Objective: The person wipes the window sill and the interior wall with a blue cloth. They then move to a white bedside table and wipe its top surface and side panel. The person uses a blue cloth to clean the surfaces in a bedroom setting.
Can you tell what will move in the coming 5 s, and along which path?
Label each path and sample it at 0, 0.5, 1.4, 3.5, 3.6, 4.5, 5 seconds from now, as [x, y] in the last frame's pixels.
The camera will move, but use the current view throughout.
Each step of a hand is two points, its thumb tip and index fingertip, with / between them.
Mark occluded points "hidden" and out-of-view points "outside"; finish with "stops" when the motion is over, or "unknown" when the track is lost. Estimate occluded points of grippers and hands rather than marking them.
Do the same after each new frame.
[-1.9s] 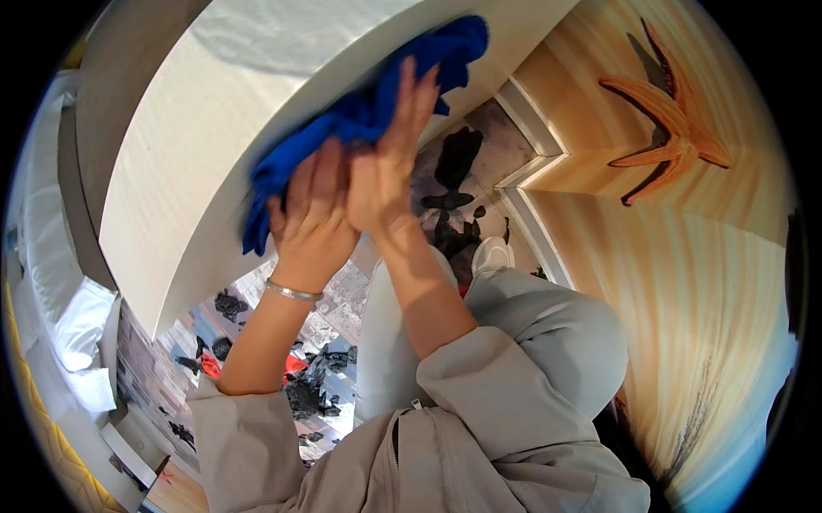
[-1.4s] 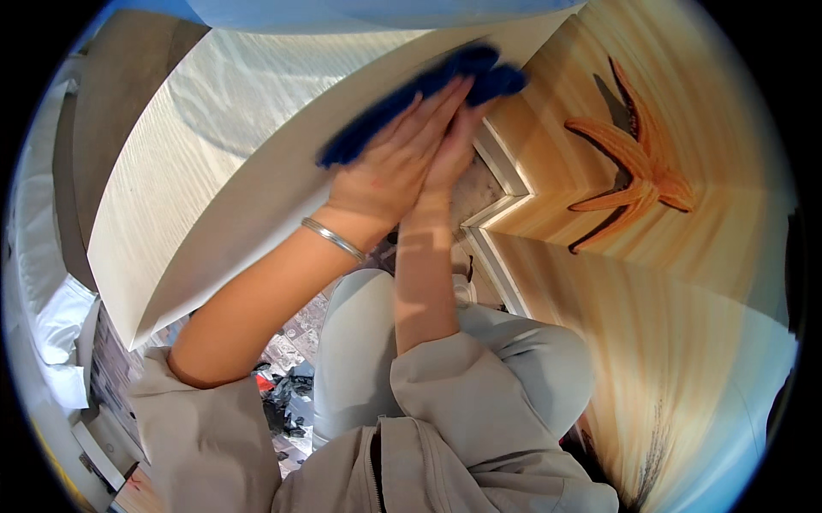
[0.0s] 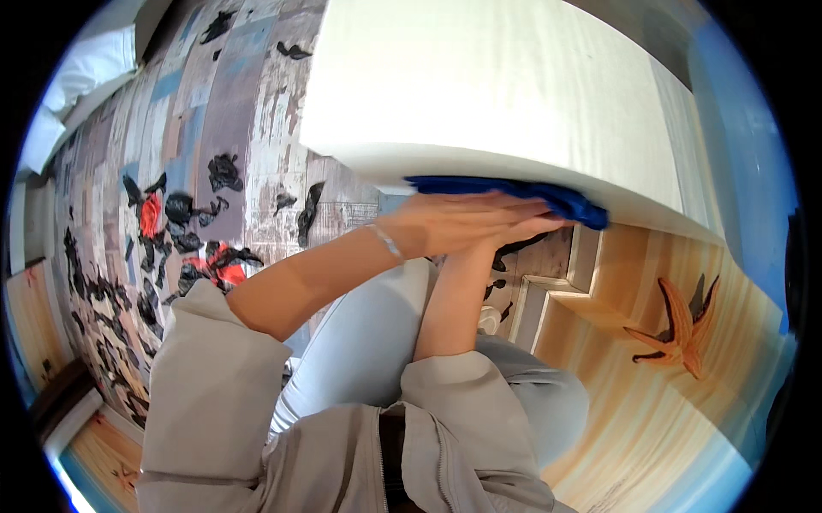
blue cloth: [507, 191] [450, 190] [428, 50] [459, 9] [459, 11] outside hidden
left hand: [481, 211]/[521, 210] [403, 217]/[362, 166] outside [425, 21]/[379, 18] [425, 25]/[381, 20] outside unknown
right hand: [487, 143]/[516, 131] [377, 179]/[377, 161] [378, 15]/outside [424, 16]/outside [423, 15]/outside outside unknown

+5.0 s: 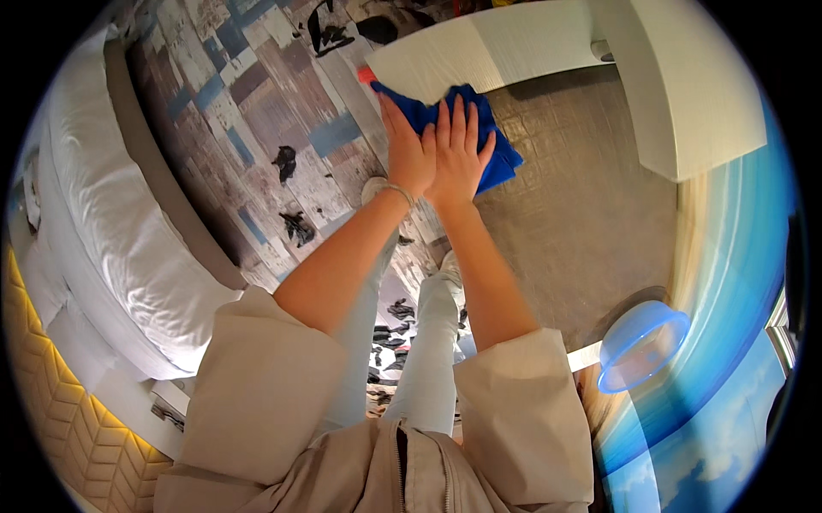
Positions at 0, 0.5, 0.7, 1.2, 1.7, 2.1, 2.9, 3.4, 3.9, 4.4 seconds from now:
blue cloth: [450, 131] [459, 101] [472, 98] [509, 61] [477, 134] [589, 141] [617, 106] [596, 155] [532, 237] [625, 196]
left hand: [427, 126]/[383, 95] [477, 98]/[478, 56] [492, 100]/[509, 65] [512, 54]/[514, 28] [460, 144]/[485, 122] [554, 112]/[568, 88] [635, 97]/[642, 74] [591, 165]/[609, 139] [519, 257]/[542, 240] [648, 188]/[667, 171]
right hand: [425, 138]/[446, 105] [462, 108]/[491, 85] [476, 104]/[505, 81] [521, 42]/[557, 21] [472, 145]/[505, 126] [558, 109]/[582, 92] [639, 92]/[654, 81] [604, 160]/[624, 151] [532, 251]/[554, 241] [656, 188]/[676, 187]

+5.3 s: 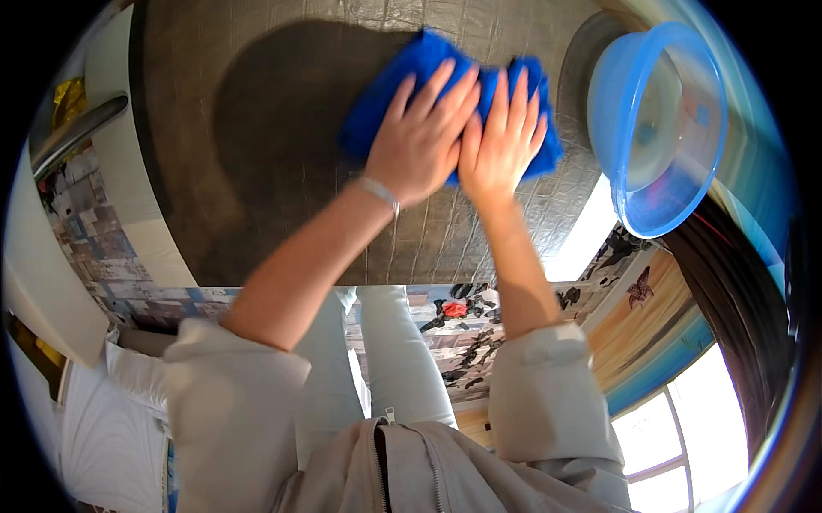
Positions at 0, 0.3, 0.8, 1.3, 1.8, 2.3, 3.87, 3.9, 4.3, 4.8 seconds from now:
blue cloth: [452, 109] [519, 27] [493, 149] [502, 222] [404, 226] [242, 217] [63, 191] [64, 197] [74, 193] [59, 114]
left hand: [466, 133]/[477, 94] outside [512, 178]/[526, 142] [512, 242]/[535, 219] [411, 242]/[428, 213] [249, 232]/[240, 205] [60, 199]/[32, 166] [68, 211]/[37, 177] [76, 214]/[45, 175] unknown
right hand: [471, 116]/[500, 76] outside [518, 165]/[544, 142] [521, 237]/[548, 227] [419, 231]/[468, 219] [252, 220]/[254, 182] [61, 190]/[53, 134] [68, 200]/[58, 144] [63, 173]/[75, 95] unknown

